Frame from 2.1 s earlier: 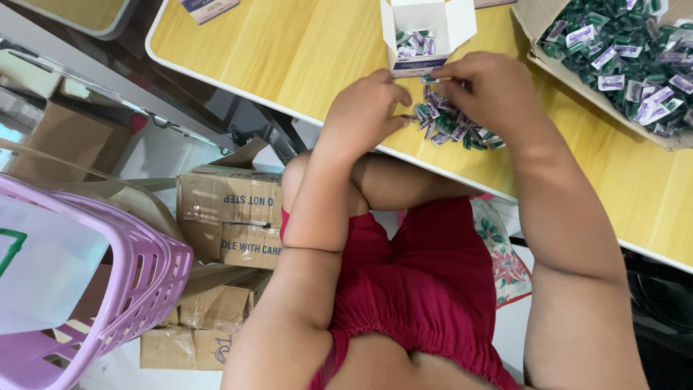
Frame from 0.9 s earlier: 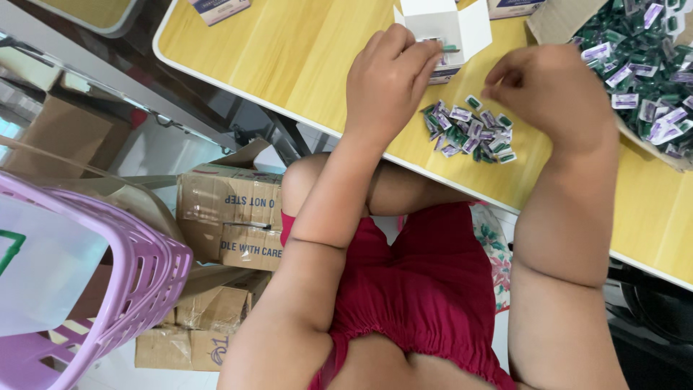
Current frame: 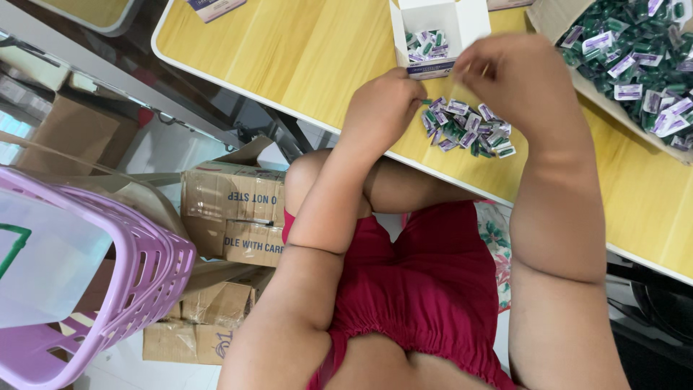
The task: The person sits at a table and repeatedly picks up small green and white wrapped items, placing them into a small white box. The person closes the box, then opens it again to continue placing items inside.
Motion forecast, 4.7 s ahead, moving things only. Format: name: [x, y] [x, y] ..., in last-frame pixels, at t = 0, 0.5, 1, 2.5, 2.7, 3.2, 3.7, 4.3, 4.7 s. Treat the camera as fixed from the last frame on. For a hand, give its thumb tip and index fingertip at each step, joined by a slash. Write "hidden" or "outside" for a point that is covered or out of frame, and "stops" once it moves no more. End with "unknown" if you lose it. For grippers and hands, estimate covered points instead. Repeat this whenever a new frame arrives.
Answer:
left hand: [420, 100]/[424, 97] [419, 57]/[428, 33] [431, 123]/[433, 115] [418, 121]/[412, 111] [424, 112]/[417, 103] [440, 76]/[447, 69] [428, 116]/[428, 111] [440, 140]/[431, 122] [436, 118]/[428, 115]
right hand: [460, 78]/[460, 64] [446, 104]/[445, 97] [474, 33]/[482, 25] [459, 89]/[461, 81] [477, 35]/[500, 29] [452, 116]/[451, 112] [468, 77]/[475, 70] [483, 35]/[501, 47] [465, 115]/[465, 91]

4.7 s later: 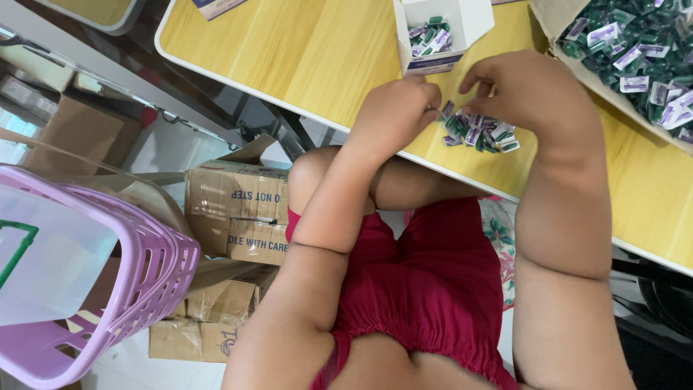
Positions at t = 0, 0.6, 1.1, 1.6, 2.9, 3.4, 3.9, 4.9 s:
left hand: [437, 114]/[429, 110] [441, 77]/[441, 65] [443, 119]/[439, 103] [442, 51]/[438, 41] [433, 129]/[427, 123] [442, 120]/[433, 118] [439, 93]/[439, 90] [447, 69]/[456, 55]
right hand: [467, 111]/[466, 87] [458, 110]/[454, 96] [485, 34]/[513, 33] [453, 135]/[452, 113] [460, 104]/[452, 80] [469, 87]/[484, 87] [462, 116]/[468, 104] [477, 103]/[478, 95]

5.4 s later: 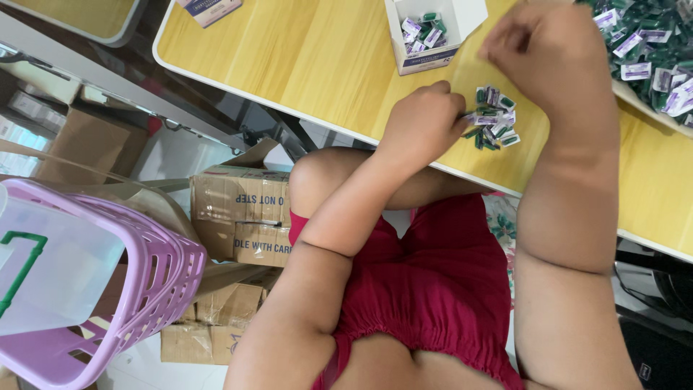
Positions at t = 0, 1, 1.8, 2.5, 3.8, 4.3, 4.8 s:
green and white packet: hidden [458, 109] [458, 109] [466, 68] hidden hidden hidden
left hand: [467, 122]/[456, 116] [428, 93]/[417, 90] [438, 107]/[433, 103] [448, 127]/[439, 101] [445, 69]/[432, 70] [442, 72]/[437, 70] [440, 53]/[445, 35]
right hand: [492, 51]/[494, 45] [476, 34]/[482, 24] [477, 27]/[503, 9] [467, 70]/[472, 57] [475, 124]/[475, 114] [476, 26]/[493, 13] [493, 118]/[495, 100]

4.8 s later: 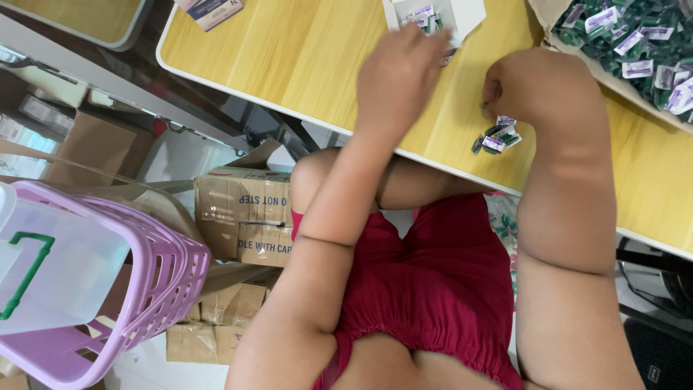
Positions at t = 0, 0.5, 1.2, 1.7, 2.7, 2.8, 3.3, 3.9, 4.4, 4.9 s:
left hand: [439, 52]/[444, 34] [455, 101]/[455, 91] [443, 87]/[453, 80] [426, 83]/[425, 72] [452, 117]/[452, 95] [451, 115]/[449, 102] [448, 95]/[446, 89] [456, 117]/[453, 110] [450, 76]/[446, 73] [467, 122]/[471, 108]
right hand: [495, 115]/[497, 98] [471, 31]/[498, 19] [486, 96]/[481, 86] [482, 30]/[480, 30] [494, 99]/[495, 76] [496, 94]/[500, 74] [492, 8]/[508, 5] [487, 83]/[480, 75] [475, 61]/[480, 44] [481, 75]/[472, 72]

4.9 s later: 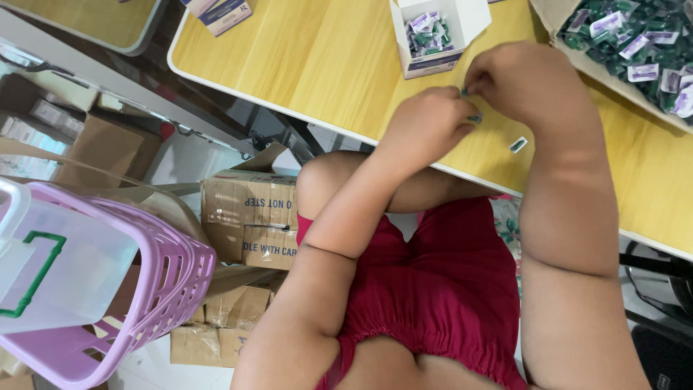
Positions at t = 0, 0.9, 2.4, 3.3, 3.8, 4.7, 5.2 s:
handful of green and white packets: hidden hidden outside [523, 103] [464, 172] [457, 205] [460, 214]
left hand: [468, 129]/[472, 115] [513, 152]/[507, 135] [482, 91]/[486, 88] [475, 84]/[477, 81] [454, 74]/[461, 57] [454, 80]/[454, 74] [431, 46]/[440, 33]
right hand: [482, 84]/[473, 81] [507, 31]/[511, 17] outside [506, 40]/[514, 34] [472, 86]/[480, 81] [482, 78]/[485, 74] [491, 73]/[491, 64]

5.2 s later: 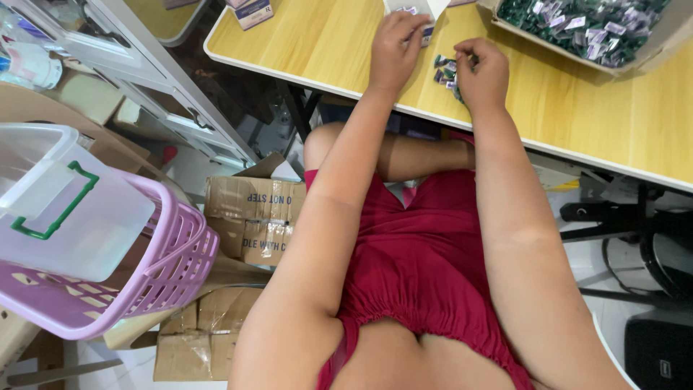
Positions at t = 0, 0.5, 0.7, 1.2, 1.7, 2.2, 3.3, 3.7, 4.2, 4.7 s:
small white box: [414, 15] [414, 19] [411, 22] outside stops
handful of green and white packets: [450, 74] [453, 67] [477, 64] stops
left hand: [420, 30]/[426, 18] [408, 40]/[399, 16] [400, 46]/[391, 34] [415, 42]/[414, 38] [437, 75]/[435, 70] [419, 42]/[423, 34] [426, 28]/[424, 30] [454, 101]/[446, 89] [441, 73]/[432, 71] [442, 65]/[445, 56]
right hand: [460, 55]/[459, 49] [453, 58]/[468, 64] [463, 44]/[476, 46] [460, 33]/[454, 30] [454, 61]/[455, 58] [449, 55]/[450, 50] [455, 50]/[453, 46] [438, 26]/[441, 1] [456, 46]/[455, 19] [455, 71]/[456, 60]

